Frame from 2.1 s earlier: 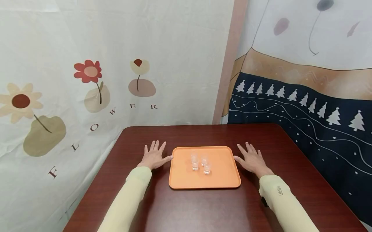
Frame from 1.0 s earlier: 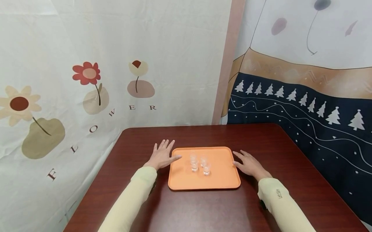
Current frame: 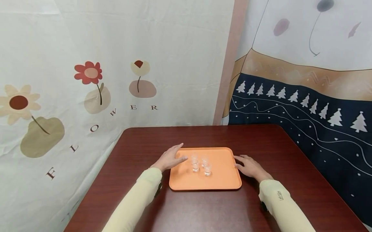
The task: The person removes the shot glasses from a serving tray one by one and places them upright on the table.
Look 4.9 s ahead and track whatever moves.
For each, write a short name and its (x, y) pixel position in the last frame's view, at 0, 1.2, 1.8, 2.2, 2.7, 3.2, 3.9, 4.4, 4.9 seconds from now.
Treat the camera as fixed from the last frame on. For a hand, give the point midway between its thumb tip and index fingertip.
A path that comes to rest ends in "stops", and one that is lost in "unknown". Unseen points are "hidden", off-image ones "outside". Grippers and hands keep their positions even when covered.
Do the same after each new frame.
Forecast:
clear shot glass: (195, 160) (195, 160) (194, 159) (191, 156) (182, 150) (172, 145) (159, 146) (160, 149) (160, 150)
left hand: (180, 150) (188, 156) (189, 157) (186, 155) (177, 149) (167, 144) (153, 144) (154, 147) (153, 141)

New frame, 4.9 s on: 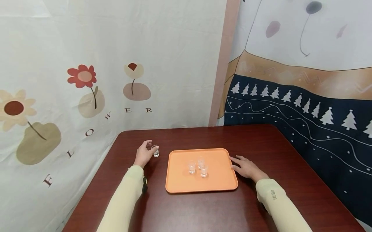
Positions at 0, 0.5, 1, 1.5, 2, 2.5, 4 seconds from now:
left hand: (149, 144) (156, 138) (165, 142) (171, 148) (180, 155) (184, 161) (185, 165)

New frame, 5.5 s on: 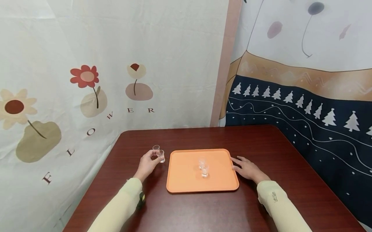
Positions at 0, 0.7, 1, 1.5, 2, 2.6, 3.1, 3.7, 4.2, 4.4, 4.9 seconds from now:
left hand: (156, 156) (149, 155) (149, 156) (149, 155) (151, 146) (170, 143) (185, 152) (195, 161) stops

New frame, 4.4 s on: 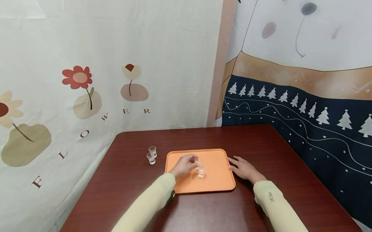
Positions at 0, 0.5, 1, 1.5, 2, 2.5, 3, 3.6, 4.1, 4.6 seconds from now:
clear shot glass: (198, 164) (196, 162) (191, 161) (184, 160) (175, 159) (166, 161) (153, 164) (150, 166) stops
left hand: (194, 162) (192, 161) (187, 160) (180, 158) (172, 157) (162, 160) (149, 163) (145, 164) (144, 163) (144, 154)

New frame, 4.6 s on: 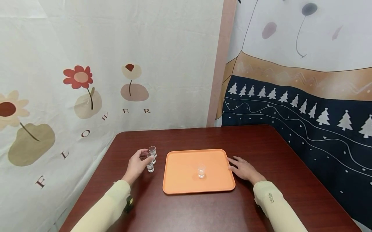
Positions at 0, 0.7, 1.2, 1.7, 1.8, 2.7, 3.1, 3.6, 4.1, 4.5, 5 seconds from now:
clear shot glass: (201, 173) (201, 173) (201, 173) (201, 173) (201, 173) (196, 168) (188, 166) (178, 166) (166, 168) (156, 171) (150, 173)
left hand: (144, 154) (169, 152) (188, 161) (196, 168) (197, 169) (192, 168) (184, 165) (173, 165) (162, 168) (152, 170) (145, 172)

